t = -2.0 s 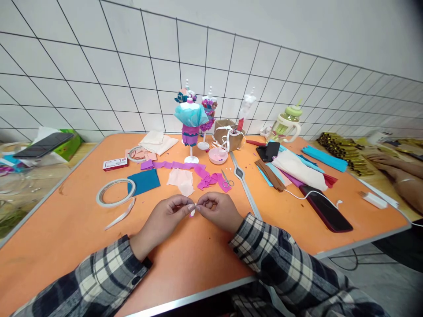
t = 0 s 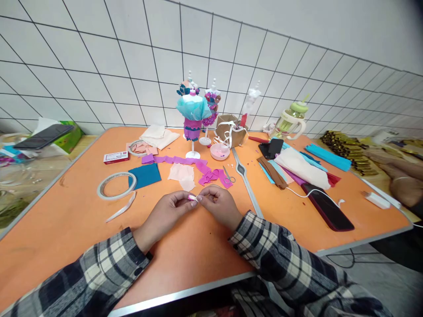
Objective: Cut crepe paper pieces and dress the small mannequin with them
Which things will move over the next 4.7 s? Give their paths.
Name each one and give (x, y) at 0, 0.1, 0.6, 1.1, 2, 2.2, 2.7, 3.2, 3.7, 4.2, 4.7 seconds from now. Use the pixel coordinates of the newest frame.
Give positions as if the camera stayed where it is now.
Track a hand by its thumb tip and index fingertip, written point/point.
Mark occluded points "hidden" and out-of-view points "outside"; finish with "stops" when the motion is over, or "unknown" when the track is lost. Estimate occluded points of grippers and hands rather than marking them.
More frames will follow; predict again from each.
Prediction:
small magenta crepe piece with white tape: (192, 199) (193, 199) (192, 199) (193, 195) (195, 201) (186, 190) (183, 187) (181, 190) (157, 173) (161, 175) (186, 188)
long magenta crepe strip: (178, 160) (178, 160) (178, 160) (178, 160) (178, 160) (178, 160) (178, 160) (178, 160) (153, 157) (158, 151) (158, 151)
crumpled magenta crepe piece: (215, 177) (215, 177) (215, 177) (215, 177) (215, 177) (215, 177) (215, 177) (215, 177) (189, 164) (167, 153) (180, 156)
pale pink crepe piece: (186, 178) (186, 178) (186, 178) (186, 178) (186, 178) (186, 178) (186, 178) (205, 208) (159, 153) (163, 138) (163, 138)
left hand: (200, 201)/(199, 201) (199, 203)/(199, 204) (197, 203)/(200, 203) (195, 200)/(198, 200) (196, 200)/(195, 204) (187, 191)/(187, 194) (186, 186)/(185, 191) (179, 190)/(180, 194) (156, 174)/(156, 176) (161, 174)/(161, 179) (187, 187)/(187, 190)
right hand: (198, 198)/(199, 200) (198, 198)/(200, 200) (198, 198)/(199, 200) (199, 197)/(200, 199) (198, 197)/(198, 198) (207, 209)/(207, 207) (215, 180)/(214, 183) (212, 206)/(212, 208) (166, 156)/(165, 158) (169, 157)/(172, 159) (197, 189)/(190, 185)

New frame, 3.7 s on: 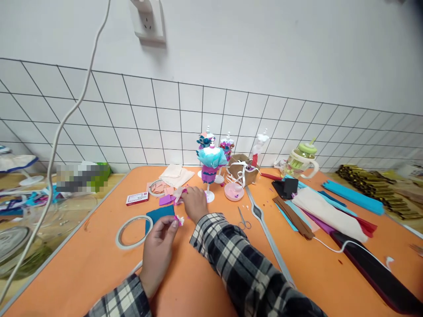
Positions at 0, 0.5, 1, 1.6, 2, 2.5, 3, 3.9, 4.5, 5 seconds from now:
small magenta crepe piece with white tape: (179, 220) (182, 222) (207, 239) (217, 239) (217, 240) (215, 237) (218, 238) (214, 242) (215, 237) (216, 238)
long magenta crepe strip: (173, 198) (178, 191) stops
crumpled magenta crepe piece: (206, 207) (186, 194) (198, 196) stops
pale pink crepe piece: (178, 194) (183, 178) (183, 178) (183, 178) hidden hidden hidden hidden hidden hidden
left hand: (178, 221)/(177, 222) (183, 222)/(182, 226) (208, 238)/(207, 240) (217, 242)/(216, 238) (219, 245)/(217, 244) (216, 241)/(215, 239) (221, 244)/(218, 244) (216, 238)/(214, 236) (218, 242)/(216, 238) (220, 243)/(218, 242)
right hand: (185, 197)/(183, 198) (188, 199)/(190, 199) (217, 239)/(210, 233) (219, 239)/(218, 238) (218, 240)/(219, 238) (218, 243)/(219, 241) (221, 236)/(221, 237) (217, 241)/(218, 241) (218, 239)/(218, 239) (222, 233)/(219, 234)

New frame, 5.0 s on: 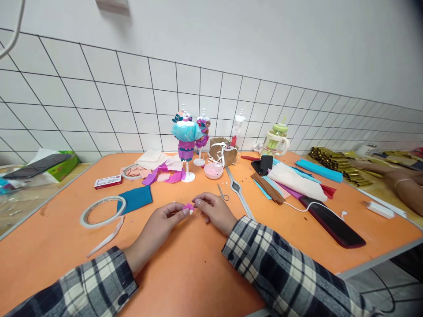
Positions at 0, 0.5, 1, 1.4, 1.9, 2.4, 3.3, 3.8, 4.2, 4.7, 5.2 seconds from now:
small magenta crepe piece with white tape: (190, 208) (180, 203) (181, 204) (177, 200) (179, 205) (183, 208) (185, 210) (184, 210) (185, 211) stops
small metal scissors: (222, 194) (221, 193) (223, 197) (218, 196) (199, 214) (193, 233) (195, 232) (196, 232) (196, 230) (198, 226) (199, 225)
left hand: (192, 210)/(192, 212) (183, 206)/(183, 208) (184, 206)/(184, 208) (178, 204)/(179, 204) (180, 207)/(181, 206) (185, 212)/(187, 213) (187, 212)/(188, 214) (186, 211)/(187, 213) (187, 212)/(186, 216) stops
right hand: (196, 202)/(193, 205) (217, 188)/(217, 190) (228, 202)/(227, 201) (223, 201)/(220, 195) (193, 223)/(194, 220) (183, 246)/(192, 232) (184, 240)/(195, 236) (185, 240)/(194, 235) (187, 237)/(197, 235) (190, 237)/(197, 235) (191, 238)/(200, 234)

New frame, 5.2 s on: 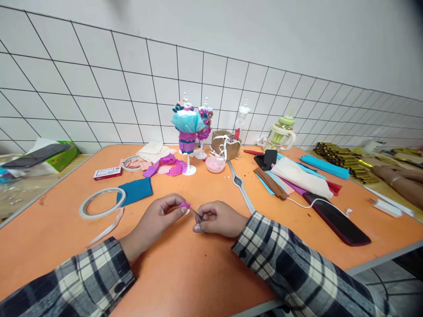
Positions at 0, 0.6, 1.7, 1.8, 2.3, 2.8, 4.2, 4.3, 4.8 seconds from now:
left hand: (189, 207)/(187, 212) (190, 207)/(188, 212) (191, 207)/(189, 211) (191, 206)/(191, 207) (191, 205)/(185, 198) (192, 208)/(191, 210) (193, 213)/(192, 216) stops

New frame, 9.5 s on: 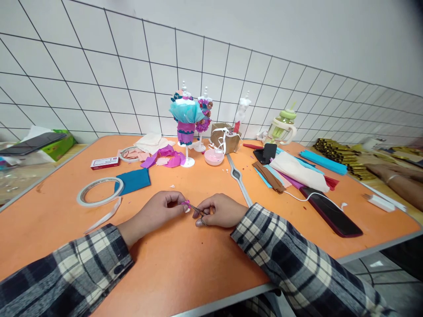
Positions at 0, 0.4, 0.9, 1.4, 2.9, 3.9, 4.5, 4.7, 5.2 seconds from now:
small metal scissors: (201, 211) (200, 212) (202, 210) (203, 211) (204, 209) (205, 212) (205, 211) (205, 210) (207, 196)
right hand: (195, 227)/(194, 220) (195, 227)/(194, 220) (195, 224)/(198, 218) (198, 225)/(201, 220) (203, 224)/(203, 218) (203, 227)/(204, 224) (205, 226)/(204, 223) (204, 225)/(204, 223) (203, 208)/(205, 207)

